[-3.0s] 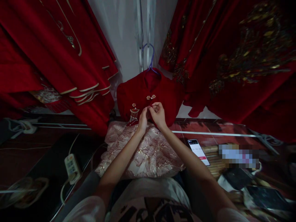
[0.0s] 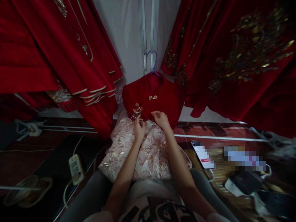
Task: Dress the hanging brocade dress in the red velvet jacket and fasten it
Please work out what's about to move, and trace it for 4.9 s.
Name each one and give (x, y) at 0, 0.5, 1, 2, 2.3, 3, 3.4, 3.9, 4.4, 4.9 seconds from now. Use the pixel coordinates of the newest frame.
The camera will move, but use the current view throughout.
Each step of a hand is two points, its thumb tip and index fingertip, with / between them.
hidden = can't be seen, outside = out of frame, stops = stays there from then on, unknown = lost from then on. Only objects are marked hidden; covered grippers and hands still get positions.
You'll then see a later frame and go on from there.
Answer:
left hand: (143, 122)/(142, 115) (140, 121)/(132, 114) (140, 117)/(133, 115) (139, 119)/(136, 118) (139, 119)/(135, 118) (140, 119)/(138, 118) stops
right hand: (154, 115)/(150, 114) (153, 119)/(151, 122) (154, 122)/(152, 119) (151, 118)/(152, 117) (147, 122)/(148, 119) (144, 117)/(144, 116) (142, 118)/(142, 117) (143, 118)/(142, 117) (143, 118)/(142, 117) (143, 119)/(140, 119)

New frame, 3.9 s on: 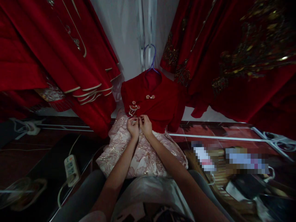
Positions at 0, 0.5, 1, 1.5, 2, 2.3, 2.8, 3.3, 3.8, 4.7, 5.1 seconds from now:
left hand: (138, 119)/(135, 118) (137, 120)/(136, 117) (137, 120)/(136, 118) (134, 120)/(134, 118) (139, 119)/(137, 118) (139, 120)/(137, 119) (139, 120)/(137, 119) (135, 112)/(136, 111) (136, 103)/(138, 103) (152, 101)/(150, 96) (152, 96)/(154, 97)
right hand: (141, 118)/(139, 117) (141, 118)/(140, 117) (141, 119)/(138, 119) (145, 118)/(144, 117) (143, 117)/(142, 115) (142, 118)/(141, 117) (142, 118)/(141, 117) (142, 118)/(142, 118) (142, 117)/(142, 118) (142, 117)/(142, 118) (146, 117)/(145, 119)

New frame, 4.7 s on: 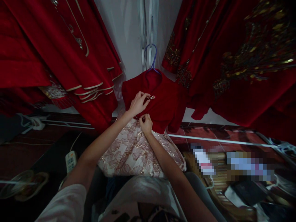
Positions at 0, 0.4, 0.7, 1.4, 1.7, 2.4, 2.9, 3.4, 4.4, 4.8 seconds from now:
red velvet jacket: (152, 99) (153, 98) (153, 95) (150, 89) (151, 108) stops
pink and gold brocade dress: (141, 148) (141, 148) (141, 148) (141, 148) (139, 141) (142, 141) stops
left hand: (151, 101)/(149, 97) (151, 96)/(154, 97) (145, 92)/(146, 85) (115, 84)/(116, 85) (116, 114)/(120, 104) (116, 88)/(117, 89) (131, 90)/(132, 92) (144, 108)/(144, 110) (149, 106)/(148, 109) (150, 106)/(148, 110)
right hand: (142, 117)/(142, 118) (145, 117)/(144, 119) (149, 100)/(148, 99) (178, 80)/(181, 88) (183, 82)/(184, 89) (192, 90)/(191, 92) (180, 101)/(179, 103) (177, 98)/(178, 97) (198, 91)/(199, 91) (198, 86)/(197, 86)

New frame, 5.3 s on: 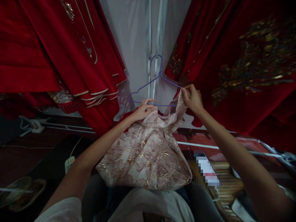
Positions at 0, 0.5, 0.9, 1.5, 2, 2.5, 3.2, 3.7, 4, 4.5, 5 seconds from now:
red velvet jacket: (127, 117) (127, 117) (127, 117) (126, 121) (137, 95) (145, 101) (143, 99) (146, 101) (154, 96) (159, 98) (158, 97)
left hand: (158, 110)/(158, 112) (125, 104)/(126, 107) (135, 90)/(138, 94) (126, 118)/(126, 116) (134, 84)/(132, 85) (139, 90)/(138, 89) (136, 92)/(136, 90) (134, 91)/(135, 90) (136, 92)/(135, 92) (138, 95)/(137, 95) (142, 99)/(142, 99)
right hand: (183, 88)/(182, 87) (184, 87)/(185, 86) (186, 87)/(185, 87) (185, 87)/(184, 89) (188, 85)/(186, 85) (181, 87)/(181, 94) (159, 105)/(159, 104) (158, 102)/(159, 98) (174, 85)/(172, 82) (199, 97)/(197, 89) (174, 95)/(179, 94)

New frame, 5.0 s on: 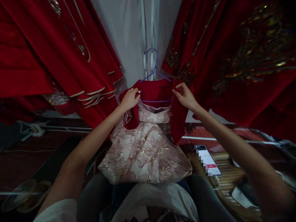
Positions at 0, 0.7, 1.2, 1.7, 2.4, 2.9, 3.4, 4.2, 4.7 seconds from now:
red velvet jacket: (155, 94) (151, 101) stops
left hand: (140, 96)/(140, 96) (149, 107)/(146, 105) (151, 107)/(151, 105) (153, 106)/(154, 105) (141, 112)/(142, 106) (143, 113)/(139, 109) (141, 113)/(139, 109) stops
right hand: (172, 90)/(176, 89) (153, 106)/(153, 102) (155, 104)/(153, 102) (155, 103)/(153, 99) (157, 124)/(156, 112) (156, 121)/(158, 110) (162, 111)/(168, 108) (143, 110)/(142, 108) (144, 108)/(142, 107)

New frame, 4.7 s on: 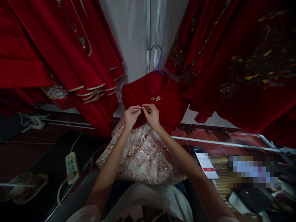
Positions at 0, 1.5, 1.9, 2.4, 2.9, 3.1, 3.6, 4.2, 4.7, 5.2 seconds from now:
left hand: (141, 110)/(140, 108) (140, 123)/(137, 117) (137, 120)/(129, 112) (132, 125)/(132, 115) (149, 131)/(149, 126) (145, 127)/(144, 123) (146, 125)/(144, 120) (144, 124)/(143, 121) stops
right hand: (144, 107)/(142, 105) (155, 120)/(154, 120) (156, 122)/(155, 122) (149, 126)/(153, 125) (157, 122)/(161, 121) (155, 126)/(157, 123) (148, 124)/(143, 122) (147, 122)/(147, 119) (146, 121)/(145, 119) (146, 121)/(144, 119)

